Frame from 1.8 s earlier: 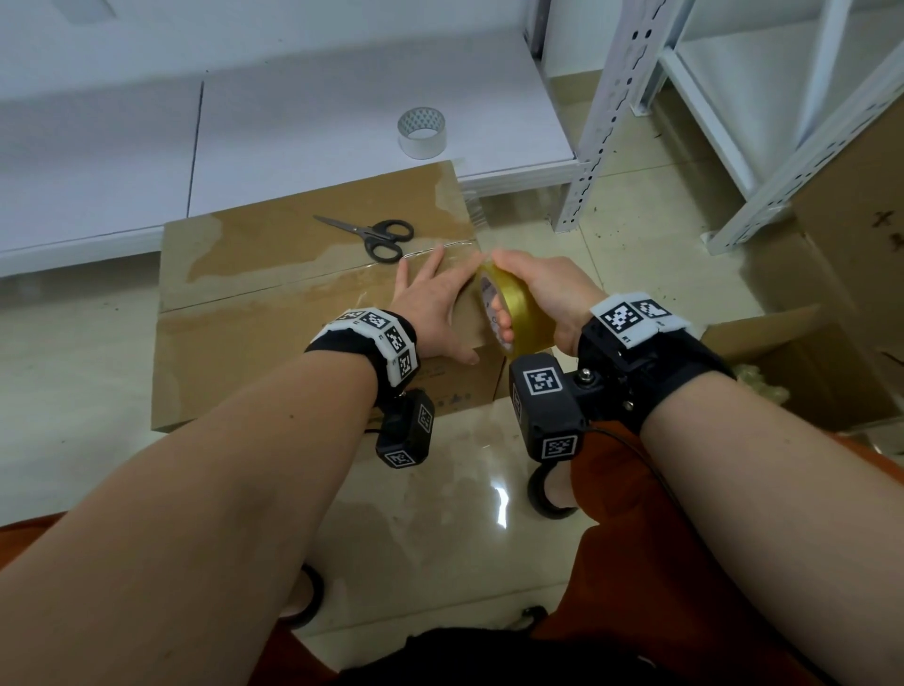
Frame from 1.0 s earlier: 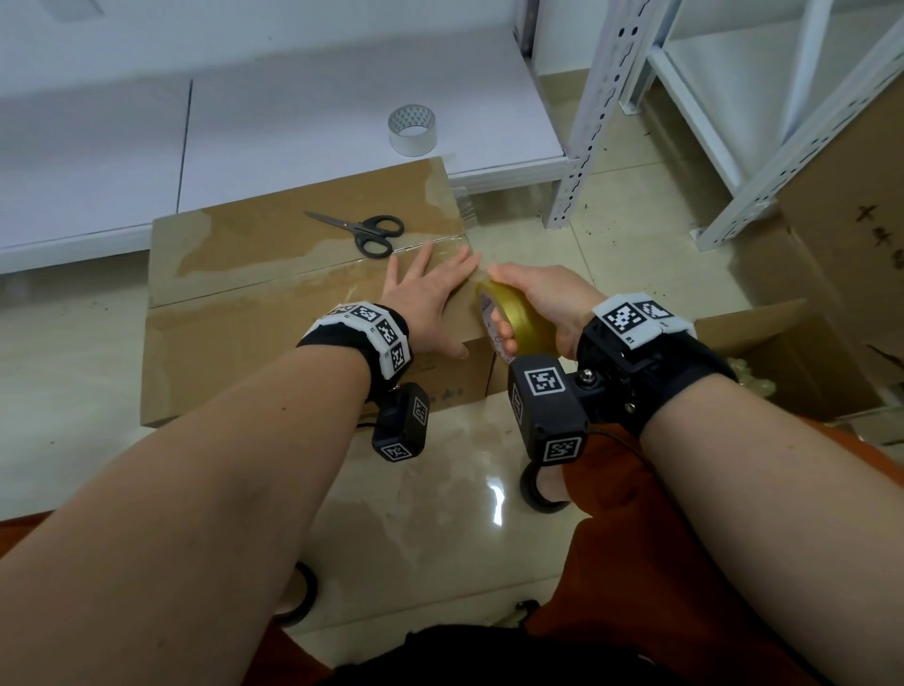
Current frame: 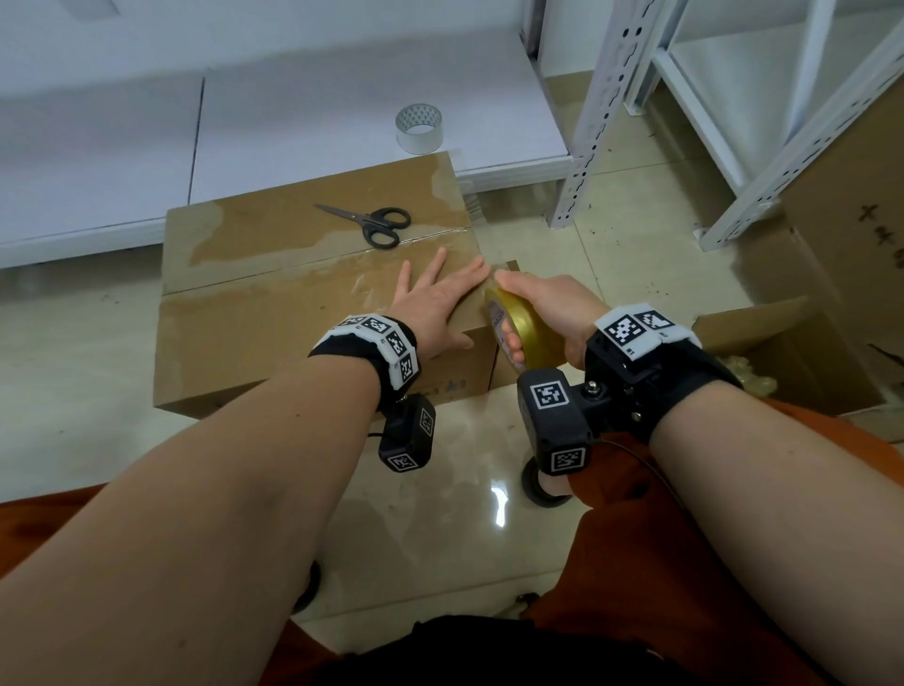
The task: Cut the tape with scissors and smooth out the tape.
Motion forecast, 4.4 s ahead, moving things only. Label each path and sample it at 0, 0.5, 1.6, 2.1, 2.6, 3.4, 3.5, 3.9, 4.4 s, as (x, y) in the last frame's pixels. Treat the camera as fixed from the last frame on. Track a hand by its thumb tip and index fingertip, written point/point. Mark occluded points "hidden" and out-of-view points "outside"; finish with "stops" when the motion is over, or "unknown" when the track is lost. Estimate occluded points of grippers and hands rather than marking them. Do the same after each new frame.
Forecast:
yellowish packing tape roll: (523, 327) (528, 347) (535, 371) (534, 377) (530, 389) (525, 389) (524, 387) (522, 381) (516, 377)
left hand: (472, 344)/(488, 262) (472, 342)/(487, 262) (470, 343)/(487, 264) (472, 345)/(487, 266) (470, 345)/(492, 265) (509, 330)/(501, 288) (507, 332)/(498, 272) (510, 328)/(492, 257) (426, 274)/(417, 224)
right hand: (489, 273)/(499, 322) (496, 297)/(508, 339) (508, 324)/(510, 357) (509, 335)/(514, 368) (505, 349)/(512, 378) (495, 347)/(501, 387) (494, 349)/(500, 382) (485, 355)/(512, 368) (477, 344)/(528, 353)

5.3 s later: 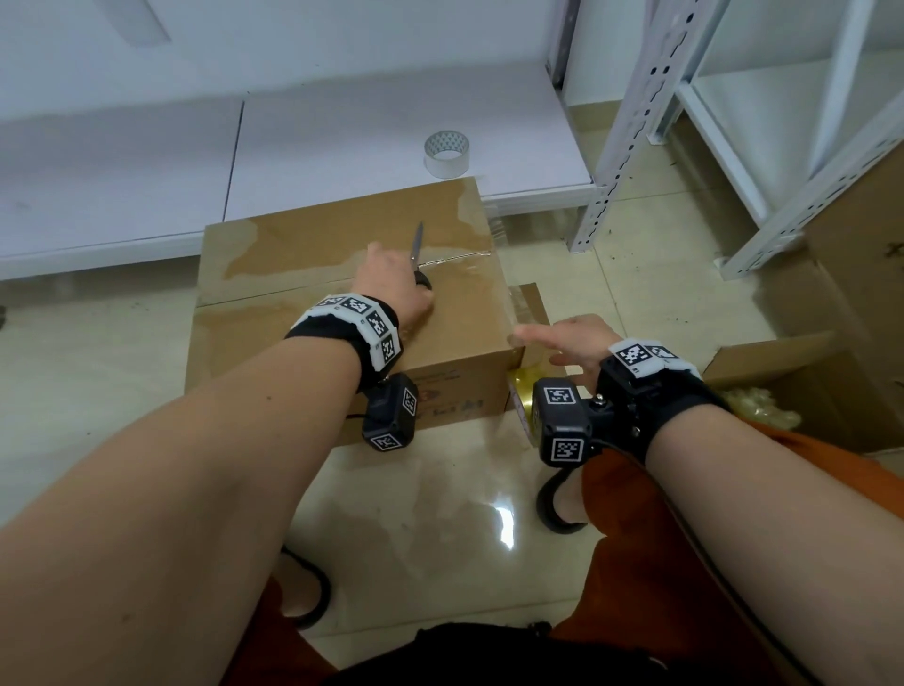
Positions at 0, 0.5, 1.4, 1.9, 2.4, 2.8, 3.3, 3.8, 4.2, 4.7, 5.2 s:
yellowish packing tape roll: (530, 397) (530, 397) (530, 397) (542, 405) (540, 415) (537, 417) stops
black-handled scissors: (418, 263) (463, 284) (524, 298) (586, 337) (592, 366) (592, 368) (583, 367) stops
left hand: (429, 285)/(405, 281) (466, 335)/(447, 294) (516, 285)/(514, 280) (546, 383)/(516, 396) (542, 386)/(540, 388) (545, 381)/(543, 380) (546, 382)/(548, 382) stops
right hand: (507, 330)/(540, 341) (520, 292)/(539, 305) (524, 313)/(529, 312) (567, 370)/(609, 352) (609, 378)/(613, 367) (606, 377)/(611, 370) (579, 388)/(594, 368) (586, 373)/(595, 363) (572, 393)/(590, 376) (581, 390)/(601, 369) (569, 404)/(592, 378)

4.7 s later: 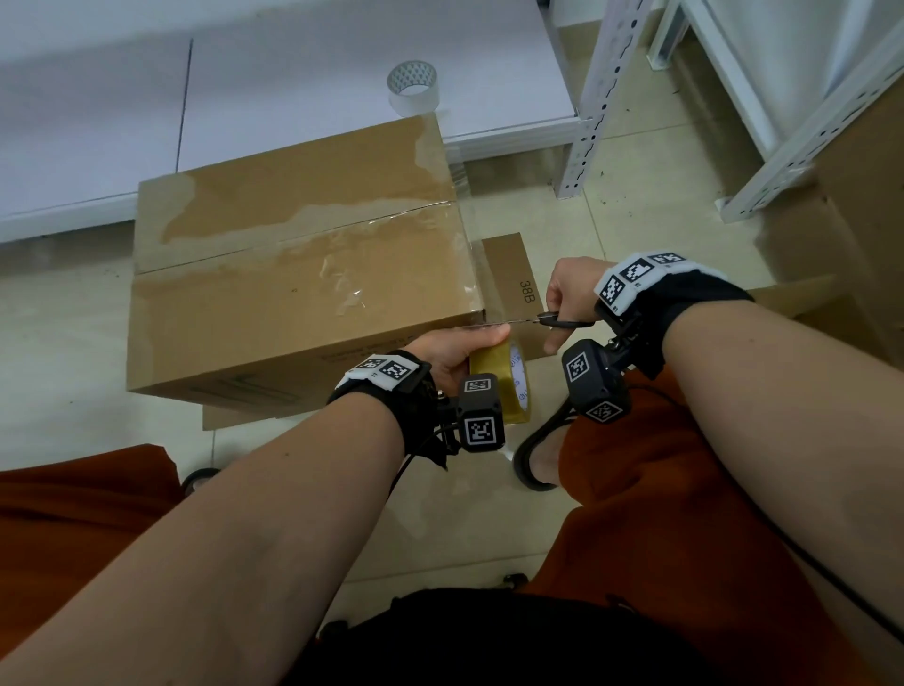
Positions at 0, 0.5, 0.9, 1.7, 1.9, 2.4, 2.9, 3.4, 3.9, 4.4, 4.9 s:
yellowish packing tape roll: (500, 379) (497, 382) (502, 385) (498, 386) (497, 388) (492, 389) (491, 391) (489, 396) (486, 397) stops
black-handled scissors: (544, 321) (541, 326) (538, 327) (543, 329) (544, 330) (540, 331) (535, 331) (539, 332) (538, 333) (538, 337) (543, 346)
left hand: (510, 337)/(514, 347) (509, 339)/(516, 342) (508, 341)/(521, 348) (508, 342)/(510, 345) (508, 344)/(510, 352) (507, 344)/(510, 349) (505, 347)/(513, 352) (506, 360)/(516, 350) (501, 363)/(516, 356) (503, 353)/(509, 348) (507, 357)/(511, 355)
right hand: (544, 346)/(565, 323) (530, 362)/(555, 333) (526, 366)/(548, 344) (539, 359)/(567, 333) (545, 358)/(567, 331) (533, 372)/(557, 341) (529, 374)/(546, 346) (533, 376)/(549, 343) (535, 375)/(549, 341) (531, 378)/(555, 346) (533, 383)/(569, 361)

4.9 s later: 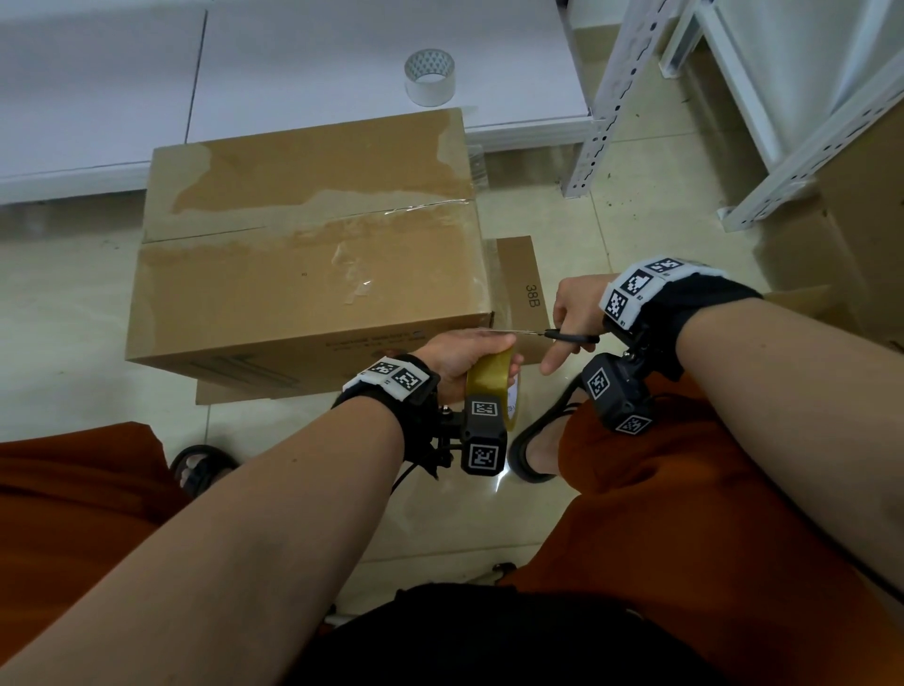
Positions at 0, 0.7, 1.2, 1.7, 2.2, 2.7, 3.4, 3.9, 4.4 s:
yellowish packing tape roll: (492, 389) (483, 392) (486, 397) (491, 402) (487, 396) (481, 411) (399, 383) (366, 324) (337, 265)
black-handled scissors: (549, 335) (546, 336) (543, 346) (534, 342) (534, 341) (528, 356) (452, 346) (411, 272) (367, 245)
left hand: (513, 345)/(517, 344) (506, 346)/(511, 353) (507, 354)/(509, 354) (507, 353)/(511, 354) (505, 350)/(507, 353) (497, 362)/(503, 378) (407, 336)/(396, 361) (339, 259)/(345, 286) (302, 184)/(321, 189)
right hand: (538, 371)/(574, 352) (539, 370)/(572, 348) (525, 378)/(555, 363) (516, 374)/(542, 358) (521, 371)/(555, 356) (512, 387)/(544, 368) (455, 372)/(501, 354) (417, 286)/(455, 288) (411, 248)/(436, 258)

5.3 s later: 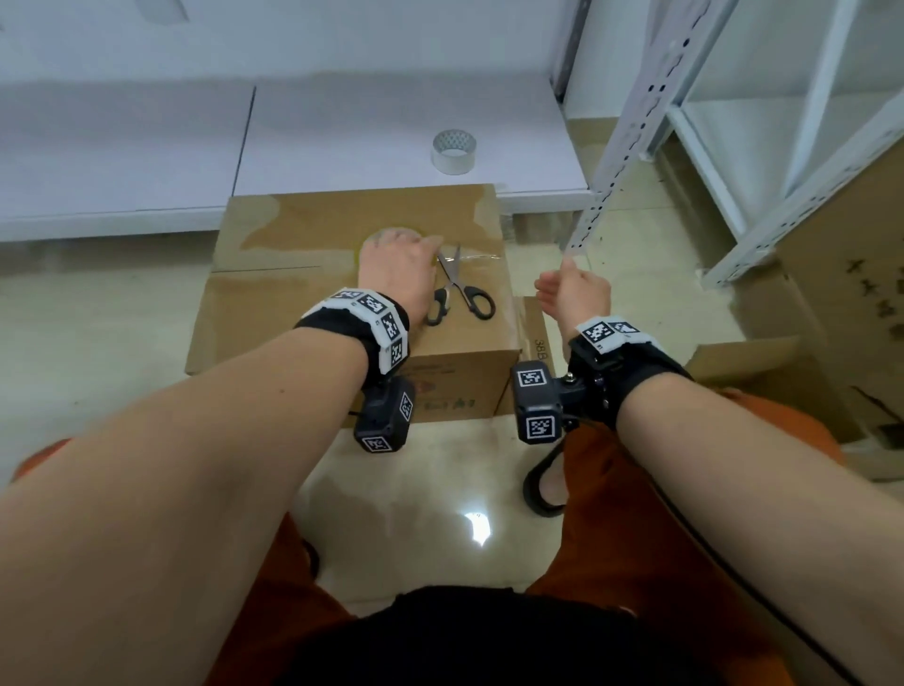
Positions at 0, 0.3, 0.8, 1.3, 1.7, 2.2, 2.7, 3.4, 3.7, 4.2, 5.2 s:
left hand: (433, 264)/(441, 233) (478, 316)/(514, 281) (455, 366)/(517, 330) (461, 358)/(515, 322) (468, 351)/(508, 317) (486, 319)/(494, 306) (479, 278)/(480, 278) (469, 263)/(474, 257) (477, 259)/(473, 257) (471, 247)/(471, 233) (467, 242)/(472, 221)
right hand: (562, 263)/(534, 282) (546, 266)/(528, 276) (529, 281)/(495, 297) (529, 278)/(502, 294) (515, 260)/(496, 275) (500, 236)/(496, 276) (486, 217)/(484, 248) (488, 171)/(498, 203) (484, 191)/(476, 231) (494, 171)/(483, 213) (507, 186)/(489, 214)

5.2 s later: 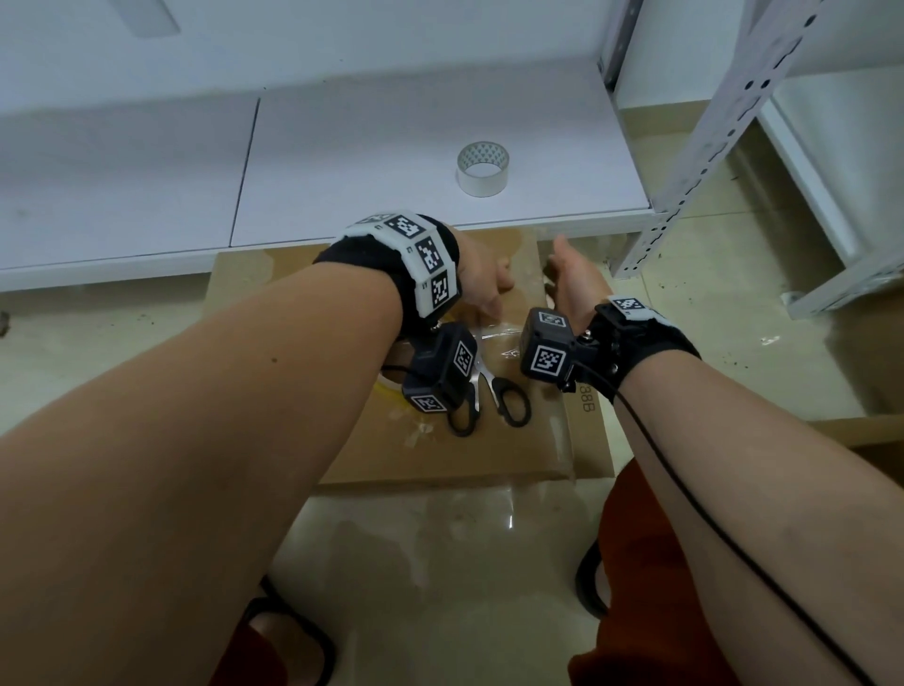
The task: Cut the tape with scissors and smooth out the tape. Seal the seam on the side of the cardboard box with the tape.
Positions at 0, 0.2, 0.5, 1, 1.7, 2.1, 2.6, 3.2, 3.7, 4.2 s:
yellowish packing tape roll: (410, 373) (410, 373) (410, 373) (410, 373) (410, 373) (410, 373) (410, 373) (389, 349) (352, 360) (287, 387)
left hand: (499, 311)/(506, 275) (498, 310)/(507, 277) (503, 308)/(508, 275) (502, 313)/(508, 273) (504, 324)/(504, 274) (415, 263)/(405, 279) (329, 378)/(336, 408) (368, 360)/(384, 336) (336, 349)/(347, 328) (259, 344)/(288, 353)

